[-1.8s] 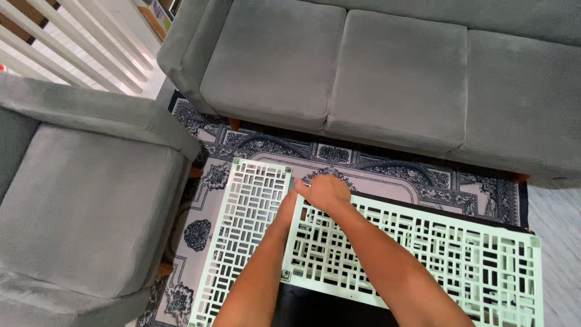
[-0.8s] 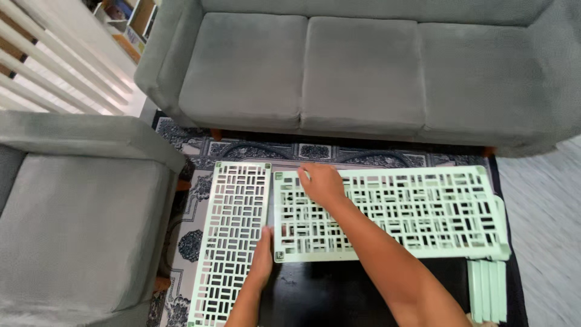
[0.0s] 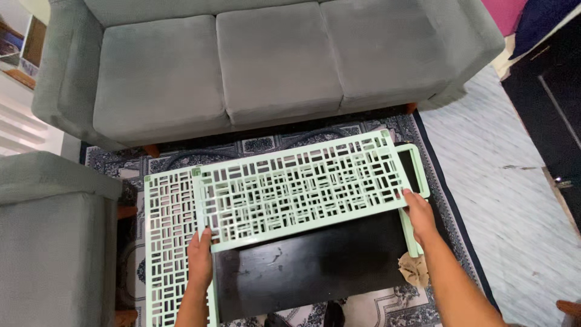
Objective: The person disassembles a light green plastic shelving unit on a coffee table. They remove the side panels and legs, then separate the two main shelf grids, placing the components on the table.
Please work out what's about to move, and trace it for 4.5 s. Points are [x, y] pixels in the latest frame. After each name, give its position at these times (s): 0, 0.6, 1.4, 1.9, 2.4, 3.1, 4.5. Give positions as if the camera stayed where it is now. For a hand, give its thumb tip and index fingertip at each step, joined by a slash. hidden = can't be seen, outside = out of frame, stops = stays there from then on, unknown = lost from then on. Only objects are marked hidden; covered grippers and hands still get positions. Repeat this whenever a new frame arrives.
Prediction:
light green lattice shelf panel: [301, 189] [306, 188] [305, 190] [297, 195] [294, 194] [296, 193] [314, 186]
left hand: [207, 231]/[215, 229] [199, 223]/[210, 217] [199, 228]/[204, 221] [389, 232]/[382, 207] [396, 210]/[398, 197] [387, 228]/[379, 213] [213, 234]/[207, 225]
right hand: [408, 192]/[399, 193] [413, 201]/[405, 200] [409, 194]/[405, 196] [408, 185]/[392, 193] [410, 187]/[393, 200] [408, 187]/[394, 199] [423, 187]/[413, 189]

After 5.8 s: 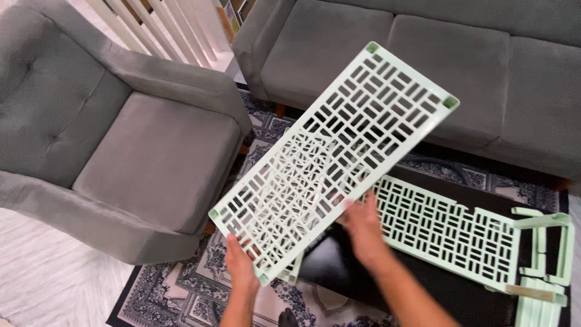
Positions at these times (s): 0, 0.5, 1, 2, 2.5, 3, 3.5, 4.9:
light green lattice shelf panel: [331, 162] [271, 185] [278, 195] [276, 196] [279, 196] stops
left hand: [229, 237]/[243, 230] [215, 239]/[207, 233] [239, 232]/[240, 223] [240, 232]/[240, 221] [242, 232]/[238, 222] [265, 227]/[260, 209] [332, 219]/[332, 206] [335, 214]/[332, 204]
right hand: [350, 200]/[363, 184] [288, 214]/[298, 199] [300, 220]/[309, 214] [297, 221]/[311, 213] [299, 226]/[313, 219] [327, 236]/[330, 234] [380, 260]/[401, 247] [328, 215]/[329, 204]

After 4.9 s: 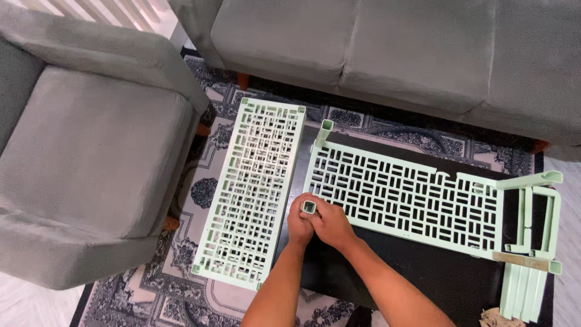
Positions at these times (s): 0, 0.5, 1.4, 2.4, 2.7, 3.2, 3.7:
right hand: [303, 213]/[304, 199] [291, 206]/[300, 211] [294, 204]/[302, 210] [291, 201]/[300, 209] [292, 209]/[301, 211] [305, 214]/[304, 200] [304, 211]/[303, 199]

